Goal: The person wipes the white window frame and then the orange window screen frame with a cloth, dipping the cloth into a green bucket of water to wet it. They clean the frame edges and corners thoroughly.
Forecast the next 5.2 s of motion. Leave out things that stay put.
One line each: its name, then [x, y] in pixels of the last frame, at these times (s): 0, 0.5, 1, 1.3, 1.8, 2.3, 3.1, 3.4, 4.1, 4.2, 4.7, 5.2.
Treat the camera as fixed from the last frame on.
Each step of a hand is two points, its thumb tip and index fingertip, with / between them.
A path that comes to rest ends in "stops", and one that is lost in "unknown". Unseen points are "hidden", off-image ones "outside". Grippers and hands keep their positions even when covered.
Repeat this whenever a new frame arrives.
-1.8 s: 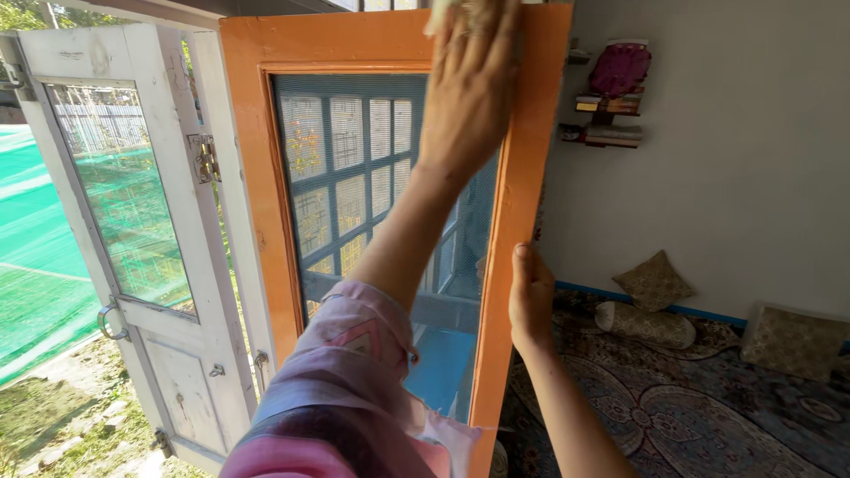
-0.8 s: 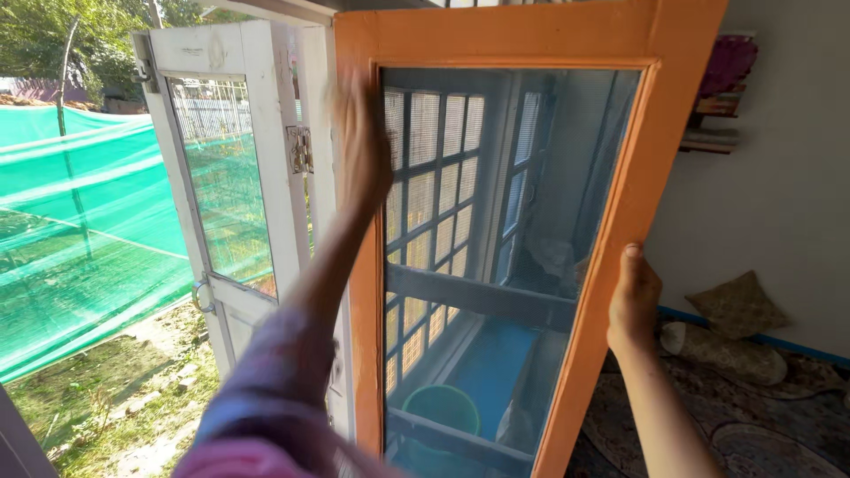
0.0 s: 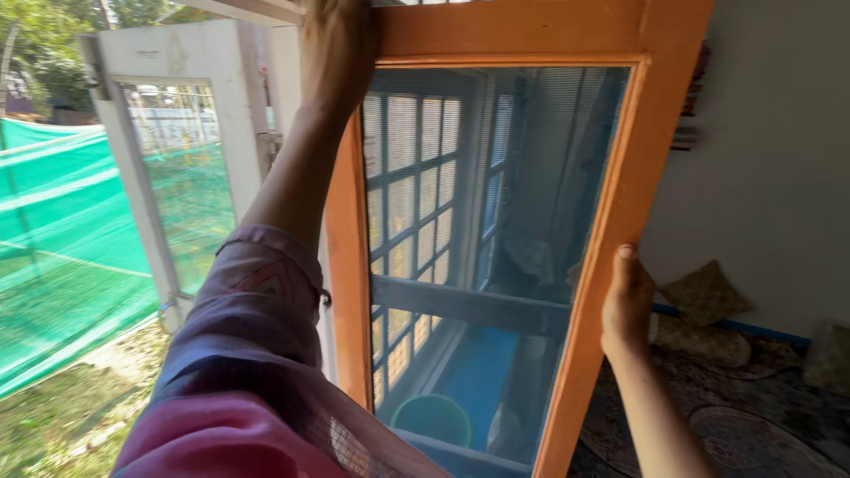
white cleaning cloth: [308, 7] outside outside [296, 26] [345, 275] [342, 197] [344, 256] [343, 340] [347, 315] [345, 328] [355, 347] [343, 342]
orange-framed window screen: [471, 300] [462, 292] [477, 297] [466, 299] [483, 291] [496, 295] [494, 291] [492, 290] [499, 292] [499, 288] [507, 295] [496, 278]
left hand: [368, 15]/[371, 8] outside [465, 7]/outside [357, 71]/[322, 28] [378, 281]/[341, 253] [378, 211]/[337, 182] [383, 261]/[341, 236] [373, 347]/[330, 324] [383, 317]/[331, 295] [382, 332]/[332, 309] [384, 352]/[345, 325] [376, 355]/[340, 327]
right hand: [628, 248]/[608, 253] [627, 245]/[601, 268] [633, 249]/[603, 262] [625, 252]/[608, 281] [630, 272]/[607, 272] [610, 341]/[595, 335] [596, 357]/[585, 338] [598, 369]/[591, 353] [593, 394]/[596, 372] [593, 397]/[599, 375] [592, 407]/[594, 384] [596, 408]/[599, 386]

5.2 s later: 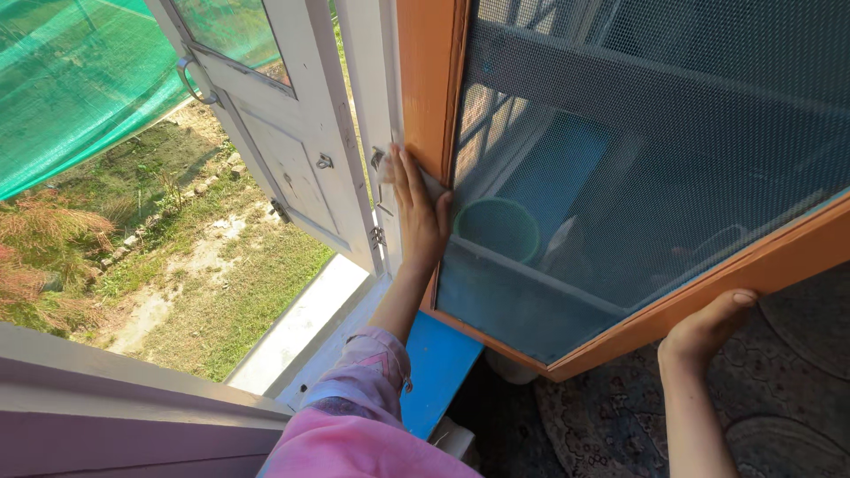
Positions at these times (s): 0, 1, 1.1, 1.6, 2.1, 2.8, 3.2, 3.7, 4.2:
white cleaning cloth: [405, 173] [410, 242] [421, 259] [409, 207] [414, 251] [431, 278] [442, 318] [529, 389] [679, 179]
orange-framed window screen: [635, 100] [603, 120] [610, 119] [614, 102] [601, 118] [568, 180] [558, 216] [585, 156] [733, 93]
left hand: [445, 192]/[402, 153] [441, 251]/[400, 224] [440, 264]/[400, 238] [442, 216]/[402, 190] [421, 256]/[397, 233] [416, 265]/[395, 250] [424, 312]/[417, 307] [508, 370]/[518, 364] [680, 164]/[666, 126]
right hand: [744, 301]/[739, 267] [716, 319]/[702, 293] [713, 321]/[696, 298] [640, 331]/[635, 324] [633, 341]/[627, 332] [640, 351]/[633, 355] [634, 354]/[630, 349] [630, 355]/[629, 365] outside

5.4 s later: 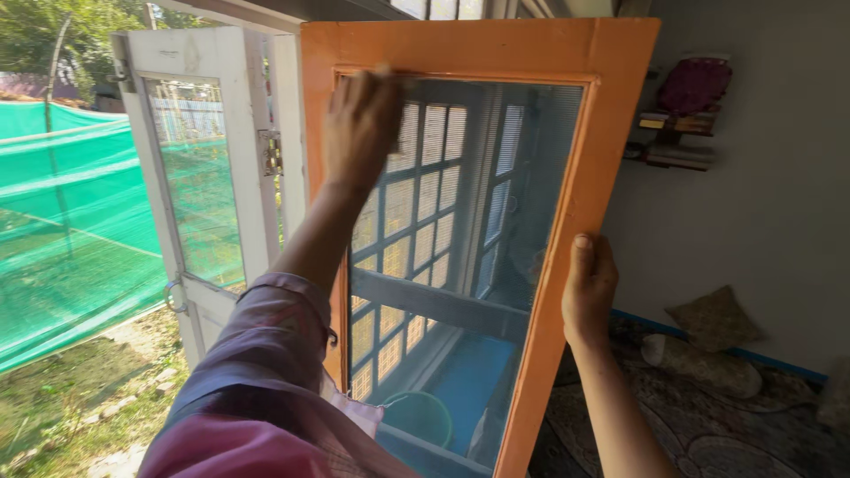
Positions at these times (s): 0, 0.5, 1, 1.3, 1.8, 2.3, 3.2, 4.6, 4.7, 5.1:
white cleaning cloth: [385, 82] [384, 268] [450, 93] [447, 284] [571, 98] [497, 362] [467, 335] [356, 76] [367, 76] [591, 83]
left hand: [401, 97]/[399, 83] [397, 272]/[400, 269] [456, 105]/[454, 100] [462, 295]/[460, 290] [557, 118]/[553, 111] [511, 375]/[509, 370] [479, 348]/[475, 345] [354, 82]/[345, 72] [368, 77]/[359, 68] [556, 92]/[568, 78]
right hand: [582, 239]/[565, 254] [580, 242]/[566, 260] [575, 246]/[562, 263] [580, 251]/[563, 262] [580, 250]/[562, 260] [597, 261]/[562, 261] [586, 269]/[563, 275] [588, 292]/[573, 281] [587, 292]/[574, 282] [588, 293]/[569, 287]

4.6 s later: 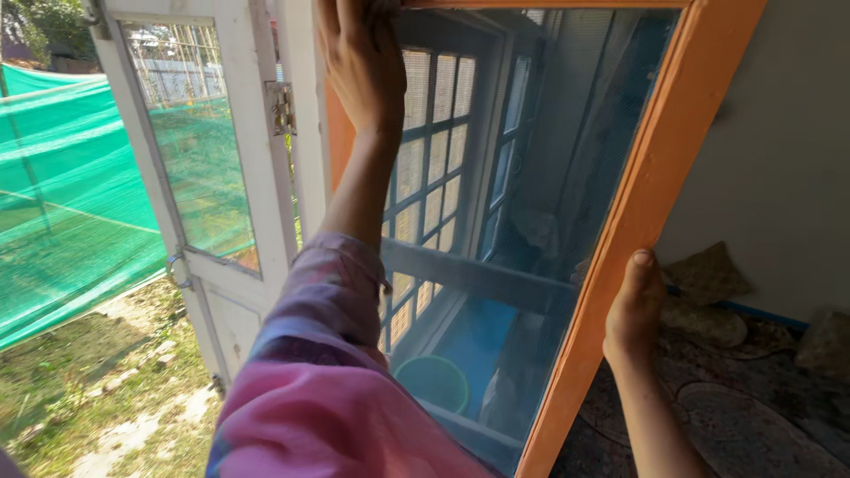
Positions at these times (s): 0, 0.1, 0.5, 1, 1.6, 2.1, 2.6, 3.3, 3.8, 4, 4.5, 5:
white cleaning cloth: [382, 7] [398, 6] [689, 4] [563, 267] [551, 169] [518, 331] [484, 333] [438, 334] [369, 174] [371, 255] [352, 114] [401, 25]
orange-framed window screen: [478, 276] [477, 274] [472, 272] [472, 274] [462, 268] [476, 266] [481, 269] [479, 265] [483, 271] [480, 272] [469, 284] [478, 281]
left hand: [380, 15]/[369, 2] [398, 7]/outside [640, 18]/outside [570, 284]/[588, 276] [551, 188]/[545, 180] [519, 350]/[532, 341] [478, 175]/[478, 171] [451, 337]/[454, 335] [384, 183]/[386, 176] [384, 266]/[385, 260] [357, 144]/[353, 134] [413, 17]/[392, 9]
right hand: [646, 254]/[618, 242] [644, 254]/[620, 243] [643, 255]/[613, 248] [655, 261]/[609, 245] [591, 332]/[575, 342] [603, 338]/[585, 324] [600, 340]/[583, 333] [605, 333]/[587, 334] [609, 327]/[587, 337] [607, 330]/[587, 330] [622, 254]/[612, 251] [617, 252]/[604, 247]

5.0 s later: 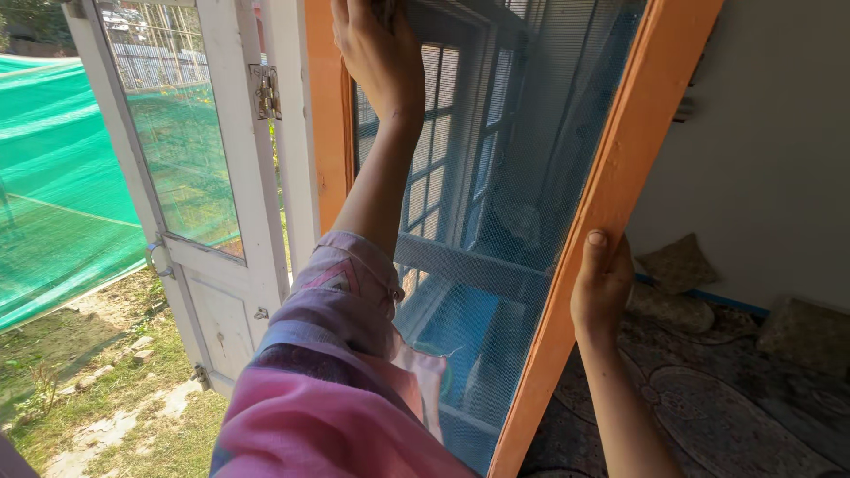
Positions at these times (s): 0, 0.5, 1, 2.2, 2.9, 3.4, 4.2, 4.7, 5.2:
white cleaning cloth: [385, 8] [634, 19] [524, 324] [453, 381] [438, 406] [388, 325] [380, 335] [363, 427] outside
orange-framed window screen: [462, 266] [452, 260] [456, 248] [454, 261] [469, 265] [471, 275] [467, 306] [470, 340] [470, 342]
left hand: outside [603, 43]/[607, 21] [533, 338]/[538, 328] [465, 387]/[469, 382] [449, 412]/[458, 405] [409, 338]/[396, 315] [399, 364]/[377, 342] [391, 429]/[370, 420] outside/[473, 475]
right hand: [596, 235]/[584, 232] [602, 240]/[586, 235] [630, 263]/[605, 242] [557, 386]/[549, 389] [569, 381]/[561, 366] [561, 400]/[550, 391] [565, 430]/[559, 440] [577, 436]/[566, 440] [578, 439]/[565, 445]

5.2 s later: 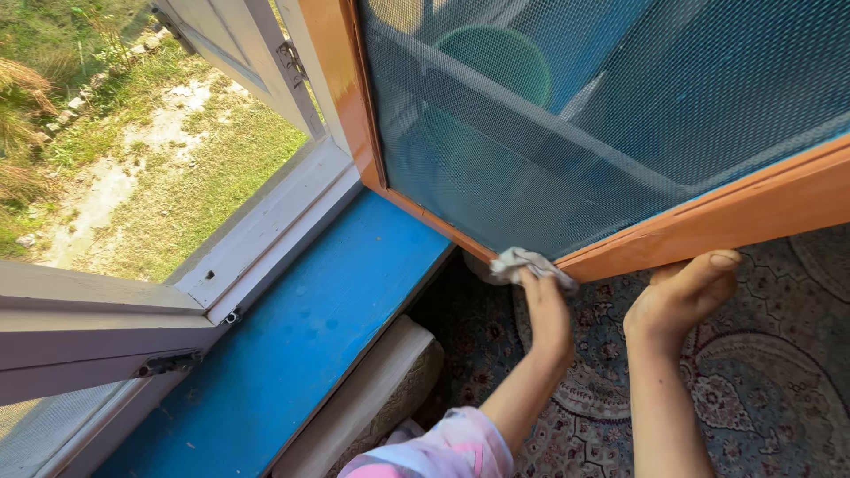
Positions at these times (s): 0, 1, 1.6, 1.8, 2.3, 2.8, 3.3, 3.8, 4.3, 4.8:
white cleaning cloth: [529, 266] [509, 264] [509, 257] [485, 240] [451, 196] [391, 127] [406, 202] [396, 173] [463, 174] [427, 215]
orange-framed window screen: [584, 66] [588, 78] [580, 89] [573, 89] [571, 74] [576, 78] [562, 88] [565, 87] [569, 74] [564, 83]
left hand: [548, 277]/[523, 252] [511, 272]/[503, 256] [517, 270]/[518, 257] [480, 254]/[479, 240] [465, 215]/[460, 203] [418, 168]/[387, 133] [438, 206]/[411, 192] [431, 179]/[396, 169] [500, 209]/[454, 169] [436, 217]/[418, 207]
right hand: [732, 262]/[686, 257] [724, 273]/[695, 287] [678, 261]/[682, 249] [667, 261]/[679, 242] [664, 260]/[674, 242] [671, 251]/[677, 233] [673, 253]/[685, 223] [683, 248]/[694, 221] [681, 248]/[689, 220] [682, 255]/[694, 223]

